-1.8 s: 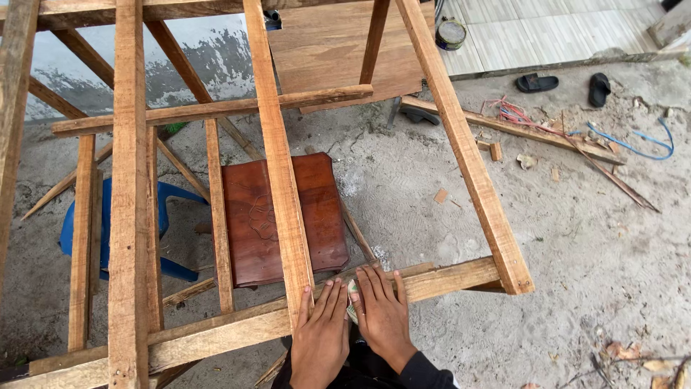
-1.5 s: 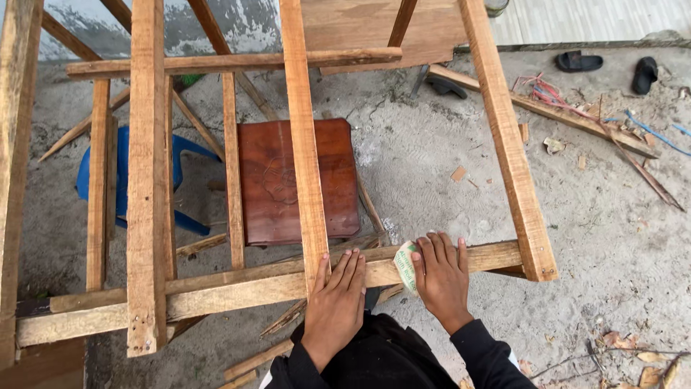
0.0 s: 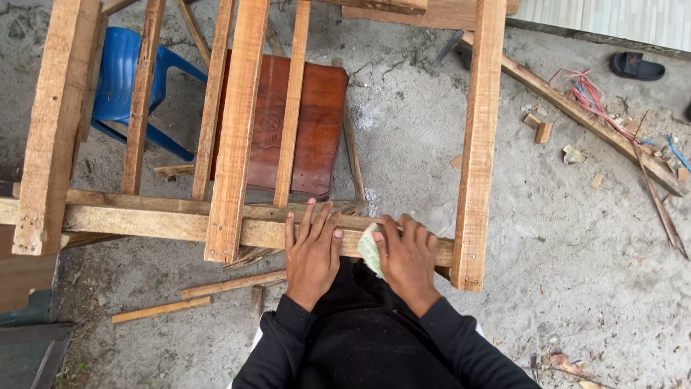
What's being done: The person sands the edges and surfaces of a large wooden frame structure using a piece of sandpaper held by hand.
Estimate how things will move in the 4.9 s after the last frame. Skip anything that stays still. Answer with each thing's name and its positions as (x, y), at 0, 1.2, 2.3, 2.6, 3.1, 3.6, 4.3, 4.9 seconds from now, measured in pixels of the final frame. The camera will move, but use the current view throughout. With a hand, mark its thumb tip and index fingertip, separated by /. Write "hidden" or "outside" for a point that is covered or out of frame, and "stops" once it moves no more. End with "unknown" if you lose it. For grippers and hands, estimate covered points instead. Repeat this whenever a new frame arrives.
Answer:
folded piece of sandpaper: (370, 249) (437, 220) (450, 213) (436, 226) (442, 181) (459, 197) (461, 198) (457, 215)
left hand: (339, 231)/(337, 213) (408, 236)/(382, 211) (456, 245)/(417, 222) (447, 237)/(413, 226) (442, 230)/(423, 218) (459, 209)/(441, 208) (464, 216)/(434, 204) (456, 221)/(442, 222)
right hand: (376, 236)/(387, 215) (437, 204)/(434, 182) (446, 205)/(425, 186) (432, 220)/(410, 202) (440, 174)/(417, 158) (458, 209)/(466, 188) (486, 207)/(463, 202) (462, 215)/(442, 208)

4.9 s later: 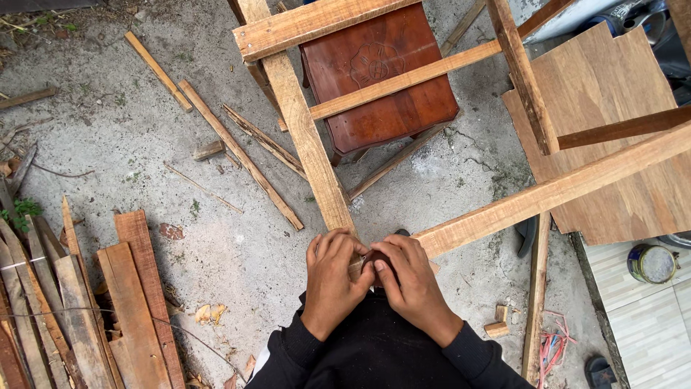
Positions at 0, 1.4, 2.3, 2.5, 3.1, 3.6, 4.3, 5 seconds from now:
folded piece of sandpaper: (377, 261) (397, 233) (449, 226) (458, 223) (488, 212) hidden hidden (575, 208)
left hand: (371, 265)/(363, 253) (348, 252)/(348, 242) (381, 251)/(376, 224) (392, 256)/(384, 227) (426, 228)/(412, 199) (462, 240)/(455, 213) (445, 247)/(440, 229) (484, 238)/(466, 212)
right hand: (378, 264)/(376, 245) (349, 253)/(357, 215) (390, 231)/(389, 210) (431, 221)/(425, 202) (433, 226)/(428, 202) (471, 228)/(461, 206) (471, 227)/(459, 205) (520, 210)/(507, 193)

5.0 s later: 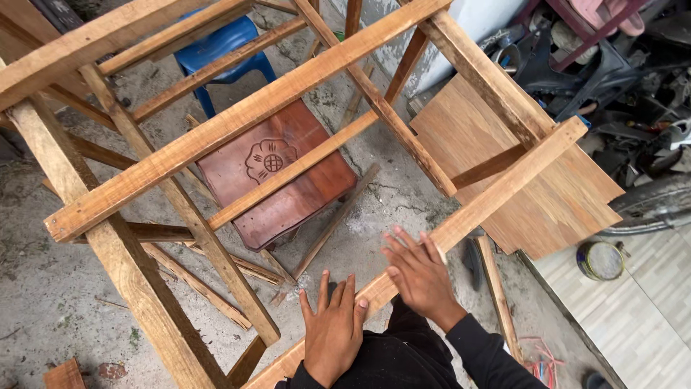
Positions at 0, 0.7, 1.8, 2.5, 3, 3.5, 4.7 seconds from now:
folded piece of sandpaper: (439, 253) (493, 216) (508, 199) (533, 192) (537, 188) (541, 185) (547, 179)
left hand: (364, 301)/(351, 273) (421, 253)/(406, 233) (441, 247)/(426, 226) (479, 223)/(459, 205) (482, 221)/(466, 204) (481, 220)/(467, 209) (484, 223)/(471, 215)
right hand: (389, 266)/(383, 248) (442, 229)/(428, 207) (461, 218)/(445, 201) (482, 218)/(468, 194) (496, 195)/(479, 178) (489, 198)/(476, 183) (497, 188)/(490, 196)

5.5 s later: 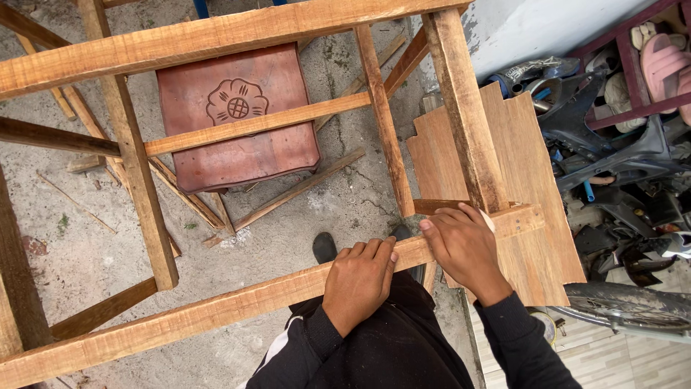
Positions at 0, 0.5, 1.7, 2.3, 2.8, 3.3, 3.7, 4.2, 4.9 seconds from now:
folded piece of sandpaper: (486, 221) hidden (461, 235) (425, 245) (424, 241) (465, 227) (459, 227) (402, 241) (428, 232)
left hand: (394, 255)/(390, 240) (393, 257)/(389, 241) (402, 235)/(389, 239) (399, 237)/(387, 249) (400, 240)/(389, 253) (402, 242)/(390, 254) (404, 241)/(391, 257) (403, 270)/(384, 239) (397, 268)/(377, 235)
right hand: (425, 222)/(430, 225) (436, 214)/(445, 247) (441, 253)/(453, 225) (409, 255)/(420, 239) (433, 247)/(428, 237) (470, 232)/(467, 229) (466, 231)/(469, 236) (412, 245)/(412, 242) (426, 237)/(434, 245)

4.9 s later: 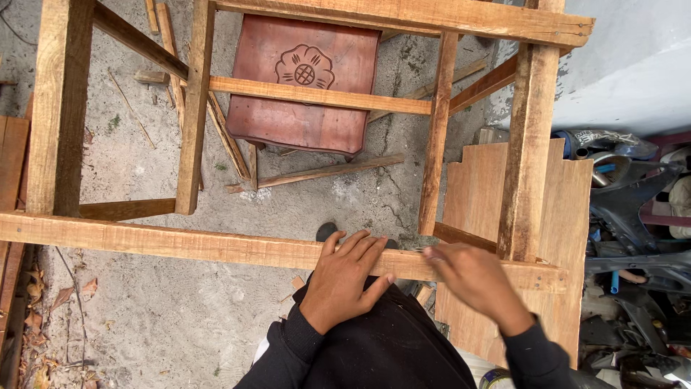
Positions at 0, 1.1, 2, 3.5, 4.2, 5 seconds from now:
folded piece of sandpaper: (430, 254) (451, 252) (454, 262) (431, 253) (399, 264) hidden
left hand: (390, 274)/(382, 238) (400, 272)/(395, 248) (406, 289)/(397, 255) (413, 282)/(397, 237) (376, 296)/(365, 251) (338, 290)/(332, 239)
right hand: (427, 257)/(433, 268) (454, 257)/(455, 264) (447, 262)/(449, 265) (429, 254)/(431, 252) (400, 265)/(401, 259) (373, 250)/(396, 279)

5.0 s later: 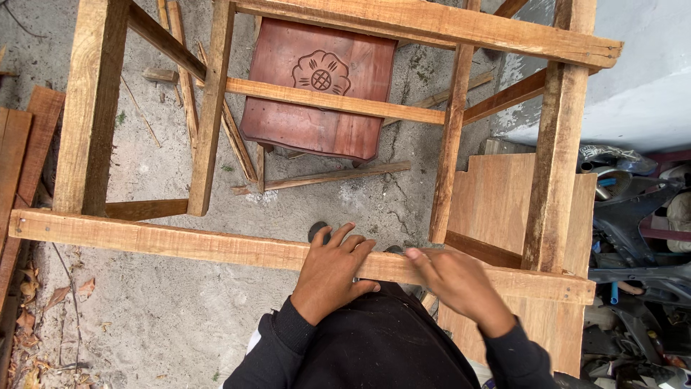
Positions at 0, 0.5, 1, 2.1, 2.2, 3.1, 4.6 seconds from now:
folded piece of sandpaper: hidden hidden (422, 260) (419, 255) (420, 251) (423, 255) (436, 245)
left hand: (379, 294)/(371, 243) (378, 285)/(374, 244) (375, 283)/(372, 243) (371, 282)/(372, 241) (373, 282)/(373, 240) (411, 290)/(414, 239) (438, 286)/(421, 240)
right hand: (413, 253)/(432, 282) (398, 244)/(414, 276) (410, 264)/(402, 251) (412, 274)/(406, 246) (417, 262)/(410, 250) (433, 257)/(428, 266) (449, 243)/(447, 256)

